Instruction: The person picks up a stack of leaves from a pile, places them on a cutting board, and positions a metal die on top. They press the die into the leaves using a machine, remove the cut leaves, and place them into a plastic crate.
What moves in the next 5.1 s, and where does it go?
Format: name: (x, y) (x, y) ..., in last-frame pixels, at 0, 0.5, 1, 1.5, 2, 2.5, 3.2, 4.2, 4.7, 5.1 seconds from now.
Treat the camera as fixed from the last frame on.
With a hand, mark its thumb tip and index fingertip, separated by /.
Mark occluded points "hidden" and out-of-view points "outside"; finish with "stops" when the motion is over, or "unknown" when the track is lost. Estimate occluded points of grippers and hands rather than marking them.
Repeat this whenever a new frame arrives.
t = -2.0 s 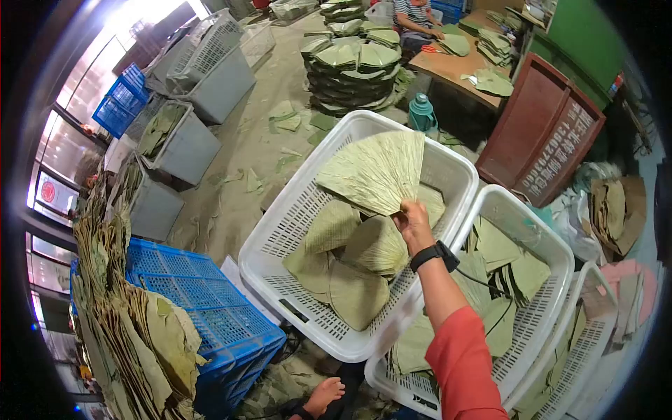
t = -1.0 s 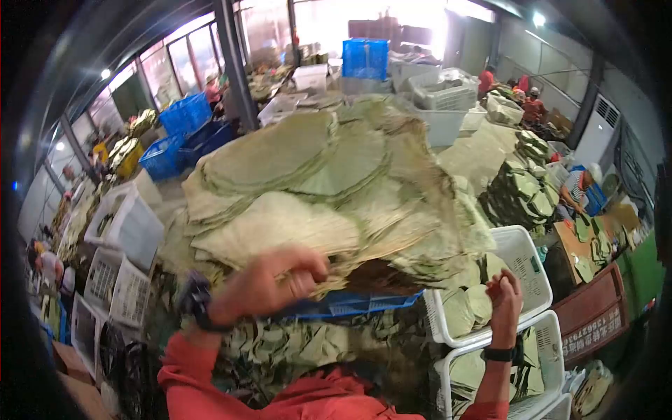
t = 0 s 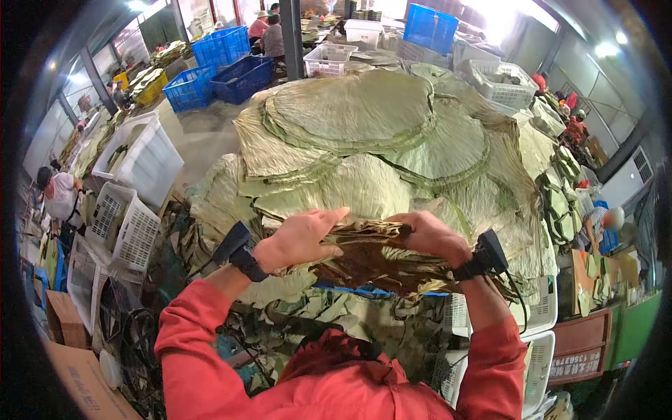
stack of dried lotus leaves: (352, 199) (366, 209) (362, 207) (315, 210) (321, 193) (320, 190) (437, 349) outside hidden hidden
left hand: (338, 248)/(345, 211) (327, 230)/(340, 221) (324, 229)/(338, 209) (274, 270)/(274, 231) (261, 258)/(277, 226) (265, 241)/(282, 227) (457, 326)/(512, 338) outside outside unknown
right hand: (393, 241)/(385, 225) (403, 253)/(388, 225) (400, 241)/(392, 203) (398, 224)/(399, 207) (406, 212)/(403, 199) (403, 211)/(405, 197) (474, 372)/(471, 346) outside outside unknown

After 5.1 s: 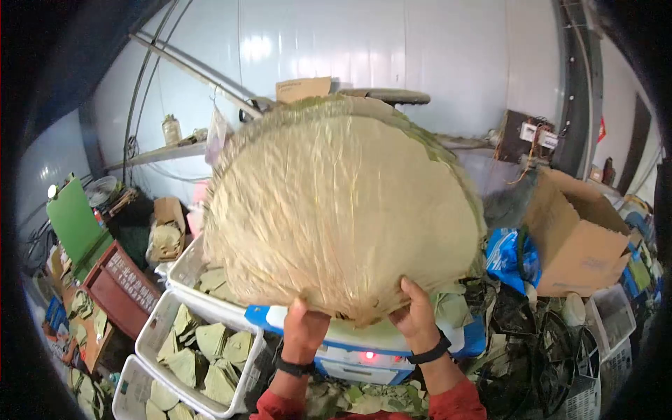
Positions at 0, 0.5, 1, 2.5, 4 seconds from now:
stack of dried lotus leaves: (341, 210) (368, 253) (381, 296) (361, 288) (361, 288)
left hand: (299, 295)/(313, 271) (312, 301)/(327, 292) (339, 315)/(338, 305) (365, 337)/(344, 312) (376, 331)/(355, 310)
right hand: (403, 279)/(393, 271) (398, 319)/(399, 302) (441, 335)/(437, 329) (384, 291)/(373, 284) (384, 289)/(373, 281)

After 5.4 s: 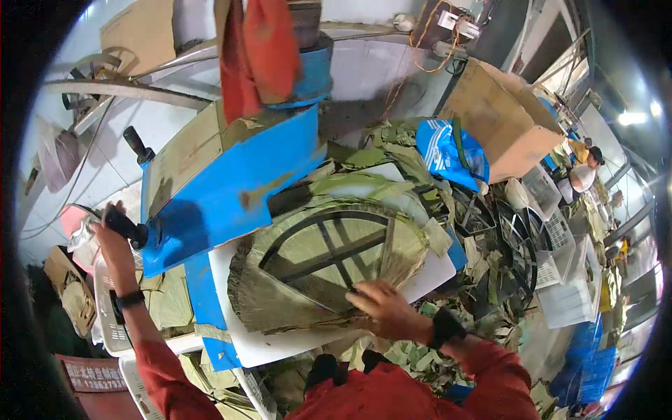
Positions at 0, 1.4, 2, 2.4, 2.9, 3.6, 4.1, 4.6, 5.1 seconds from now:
blue press swing arm with handles: (226, 184) (305, 224) (306, 233) (286, 231) (215, 169) stops
bunch of leaf trimmings: hidden hidden hidden hidden (322, 321) (312, 255) (512, 153) (564, 287) hidden
left hand: (95, 221)/(111, 203) (257, 335)/(238, 295) (261, 332)/(239, 295) (285, 395)/(278, 381) (328, 343)/(314, 330) (359, 335)/(360, 319) (353, 307)/(351, 286) (341, 296)/(331, 279) (354, 302)/(342, 295)
right hand: (360, 320)/(351, 293) (448, 272)/(424, 252) (438, 273)/(415, 256) (410, 308)/(397, 300) (367, 312)/(347, 294) (371, 286)/(364, 265) (523, 206)/(525, 194) (561, 318)/(561, 313) (478, 254)/(473, 246)

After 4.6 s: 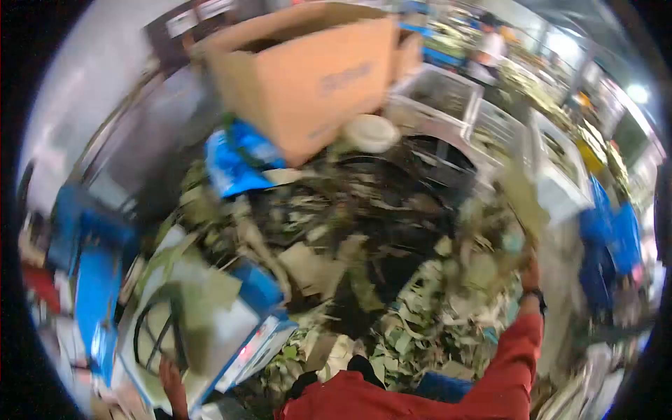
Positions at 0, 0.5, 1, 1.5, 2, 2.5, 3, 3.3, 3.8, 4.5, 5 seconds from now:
stack of dried lotus leaves: (161, 331) (161, 331) (161, 331) (165, 340) (184, 344) (212, 413) outside outside outside outside hidden
black fan-shaped metal die: (161, 334) (156, 346) (143, 349) (300, 284) (318, 287) hidden hidden hidden hidden hidden hidden
left hand: (176, 370)/(167, 359) (174, 377)/(171, 372) (183, 391)/(174, 376) (140, 355)/(133, 341) (164, 352)/(141, 326) outside outside outside outside unknown
right hand: (525, 258)/(525, 249) (224, 311)/(220, 301) (152, 354)/(145, 349) (298, 316)/(309, 307) (293, 328)/(291, 318) (224, 418)/(218, 406) outside outside outside unknown

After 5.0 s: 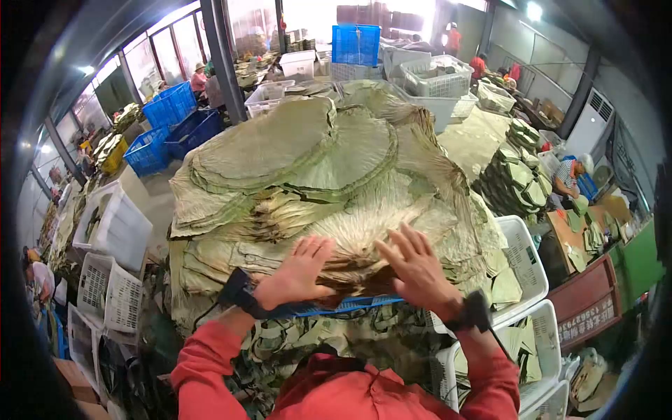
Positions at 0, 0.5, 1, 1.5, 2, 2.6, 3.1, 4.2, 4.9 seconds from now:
stack of dried lotus leaves: (368, 231) (352, 232) (363, 207) (341, 207) (329, 222) (320, 232) (354, 263) outside outside
left hand: (331, 293)/(329, 243) (323, 267)/(332, 241) (320, 223)/(318, 222) (318, 218)/(315, 217) (319, 218)/(319, 216) (319, 210)/(325, 208) (291, 264)/(312, 255) unknown
right hand: (397, 270)/(389, 244) (367, 258)/(350, 229) (435, 224)/(437, 211) (368, 326)/(366, 318) (283, 288)/(270, 259) (254, 292)/(249, 271) (365, 319)/(370, 298) unknown

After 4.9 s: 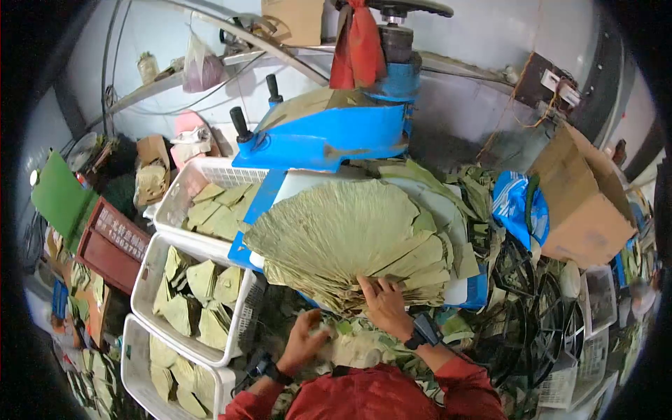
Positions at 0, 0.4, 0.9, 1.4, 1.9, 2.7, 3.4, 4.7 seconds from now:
black fan-shaped metal die: (504, 336) (504, 336) (504, 336) (504, 336) (504, 336) (410, 235) (342, 223) (348, 224)
stack of dried lotus leaves: (346, 239) (337, 241) (342, 244) (344, 244) (361, 246) (337, 232) (335, 229) (367, 236)
left hand: (324, 322)/(319, 305) (335, 297)/(340, 294) (335, 296)/(335, 296) (336, 293)/(339, 293) (317, 279)/(330, 279) (329, 273)/(332, 270) (334, 274)/(329, 272) (301, 230)/(300, 220)
right hand: (373, 303)/(362, 277) (367, 293)/(353, 279) (368, 293)/(355, 283) (349, 313)/(350, 292) (453, 322)/(462, 309) (432, 249)/(431, 244) (358, 227)/(356, 217) (499, 245)/(501, 244)

